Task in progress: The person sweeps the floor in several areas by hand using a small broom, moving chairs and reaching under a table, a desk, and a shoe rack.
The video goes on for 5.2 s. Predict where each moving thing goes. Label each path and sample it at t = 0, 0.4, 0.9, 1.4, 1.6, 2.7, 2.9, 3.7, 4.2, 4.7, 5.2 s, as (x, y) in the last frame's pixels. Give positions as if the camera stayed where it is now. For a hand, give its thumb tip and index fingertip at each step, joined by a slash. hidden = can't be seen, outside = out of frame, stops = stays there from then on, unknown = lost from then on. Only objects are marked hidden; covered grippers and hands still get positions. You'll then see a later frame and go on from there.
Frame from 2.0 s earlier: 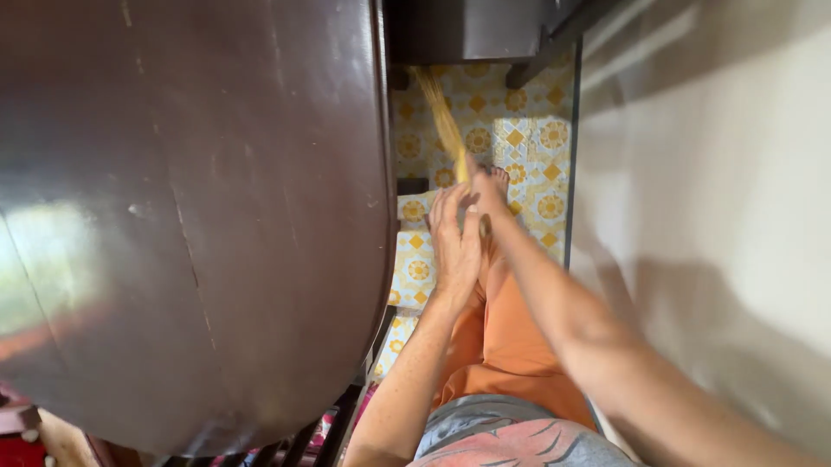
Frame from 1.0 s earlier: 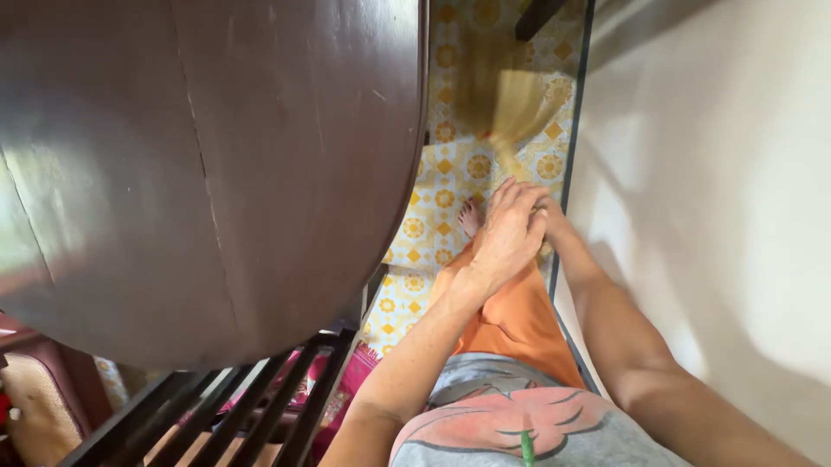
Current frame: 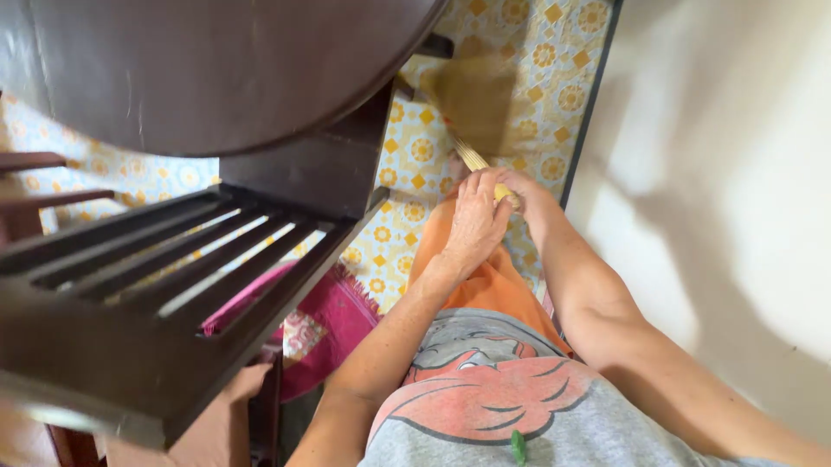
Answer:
small yellow straw broom: (457, 140) (518, 175) (387, 255) (294, 291) (203, 292) outside (37, 461) outside outside (264, 426) (305, 291)
dark wooden slat-back chair: (247, 233) (247, 233) (247, 233) (247, 233) (247, 233) (145, 349) (190, 346) (352, 399) (403, 384) (542, 209) (542, 209)
left hand: (507, 201)/(502, 171) (487, 279)/(485, 252) (372, 357)/(378, 331) (280, 373)/(273, 339) (234, 369)/(210, 337) outside (53, 447)/(7, 457) outside outside outside/(286, 453) (226, 348)/(222, 315)
right hand: (504, 177)/(496, 177) (520, 248)/(519, 233) (414, 332)/(415, 315) (317, 312)/(317, 314) (269, 335)/(258, 344) (135, 465)/(133, 459) (154, 462)/(157, 452) outside outside (308, 424)/(320, 420) (294, 278)/(293, 277)

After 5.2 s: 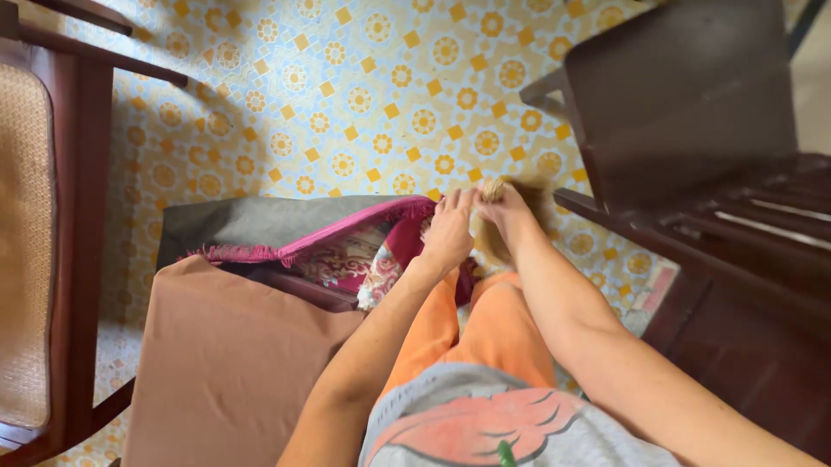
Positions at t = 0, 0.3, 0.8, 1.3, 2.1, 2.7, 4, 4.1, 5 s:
small yellow straw broom: (500, 201) (420, 69) (551, 16) outside outside outside outside outside outside
left hand: (464, 235)/(476, 187) (435, 185)/(436, 134) (427, 97)/(426, 40) (395, 18)/outside outside outside outside outside outside
right hand: (491, 182)/(485, 182) (462, 120)/(443, 126) (519, 25)/(512, 32) (467, 23)/(463, 39) outside outside outside outside outside

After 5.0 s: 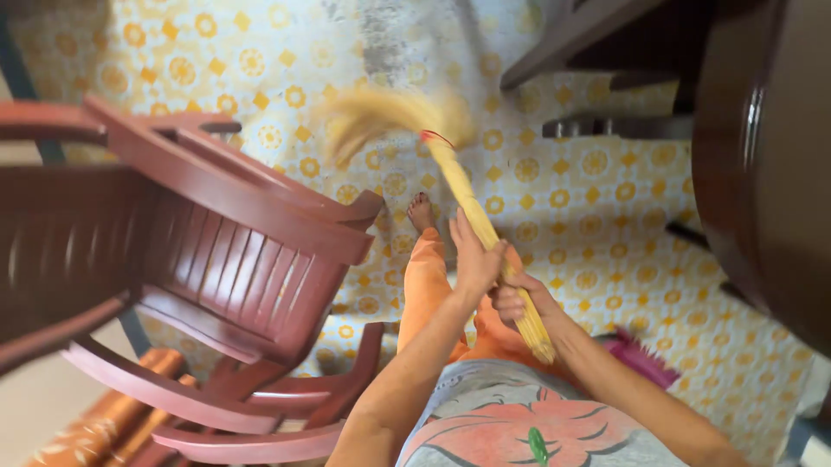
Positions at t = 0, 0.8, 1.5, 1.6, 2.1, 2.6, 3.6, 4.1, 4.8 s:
small yellow straw broom: (449, 166) (426, 117) (557, 117) (527, 124) (395, 84) (287, 143) outside outside outside
left hand: (501, 243)/(465, 210) (479, 184)/(456, 156) (520, 184)/(514, 173) (512, 187)/(506, 178) (425, 148)/(403, 134) (372, 150)/(370, 149) (159, 24)/(178, 35) outside (318, 15)/outside
right hand: (499, 277)/(494, 289) (478, 193)/(466, 208) (545, 139)/(542, 150) (531, 171)/(531, 183) (431, 141)/(420, 160) (381, 182)/(360, 156) (189, 9)/(187, 0) outside (357, 17)/(364, 18)

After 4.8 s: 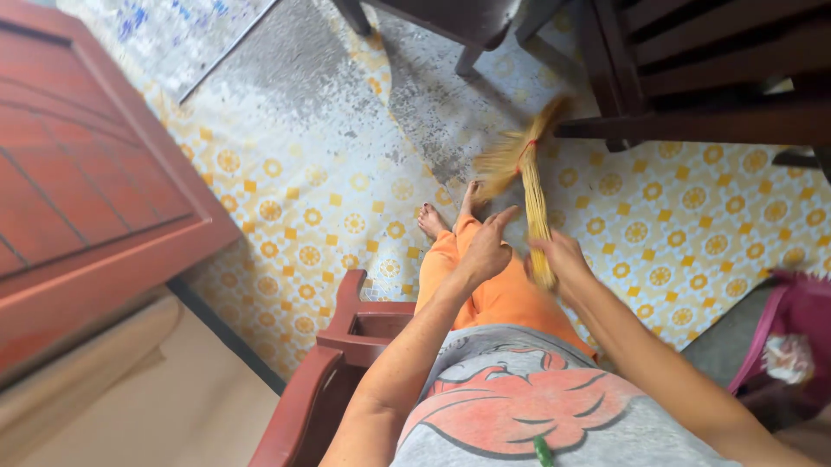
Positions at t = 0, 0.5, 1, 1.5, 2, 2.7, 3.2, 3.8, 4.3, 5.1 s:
small yellow straw broom: (530, 175) (438, 147) outside outside (690, 246) (313, 218) (607, 233) outside (590, 455) (540, 164)
dark wooden slat-back chair: (695, 65) (695, 65) (701, 82) (707, 99) (602, 143) (501, 155) (591, 171) (647, 258) (643, 268) (604, 257)
left hand: (499, 246)/(512, 206) (541, 201)/(560, 172) outside outside (677, 260)/(747, 222) (348, 228)/(393, 205) (705, 275)/(794, 221) outside outside (490, 253)/(510, 265)
right hand: (530, 238)/(528, 232) (583, 171)/(574, 190) unknown

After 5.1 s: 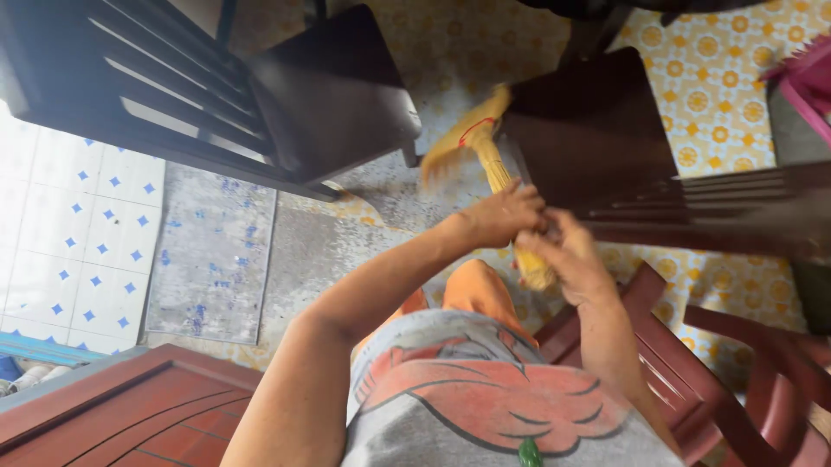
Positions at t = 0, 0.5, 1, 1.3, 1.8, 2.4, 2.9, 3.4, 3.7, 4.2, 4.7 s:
small yellow straw broom: (491, 158) (498, 34) (398, 39) (480, 44) (419, 26) (448, 67) (468, 46) (451, 109) (381, 185) (382, 216) (166, 229)
left hand: (516, 230)/(535, 226) (450, 128)/(467, 96) (430, 101)/(419, 82) (453, 111)/(452, 96) (430, 87)/(424, 72) (445, 103)/(439, 88) (456, 123)/(451, 106) (437, 157)/(434, 139) (388, 216)/(388, 189) (357, 266)/(356, 235) (232, 229)/(216, 215)
right hand: (531, 237)/(536, 216) (488, 119)/(497, 109) (426, 85)/(427, 83) (463, 114)/(455, 107) (427, 46)/(424, 55) (459, 108)/(464, 110) (499, 96)/(499, 88) (505, 147)/(499, 145) (417, 201)/(409, 202) (404, 255)/(399, 261) (226, 212)/(244, 206)

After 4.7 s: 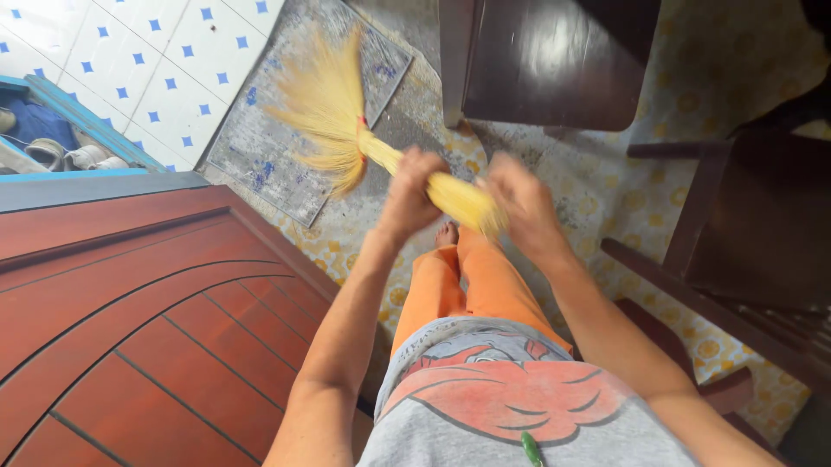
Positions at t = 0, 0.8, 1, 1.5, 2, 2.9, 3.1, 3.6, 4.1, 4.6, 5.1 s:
small yellow straw broom: (383, 153) (538, 60) (589, 121) (626, 106) (583, 154) outside outside outside outside outside outside
dark wooden slat-back chair: (526, 58) (670, 84) (749, 134) (739, 109) (695, 145) (648, 122) stops
left hand: (452, 189)/(450, 170) (587, 73)/outside (638, 116)/outside (672, 99)/outside (637, 205)/(699, 188) (490, 31)/outside outside outside (446, 26)/(462, 3) outside outside
right hand: (477, 182)/(489, 177) (696, 152)/(792, 109) outside outside outside (500, 42)/(491, 49) outside outside (483, 75)/(495, 67) outside outside

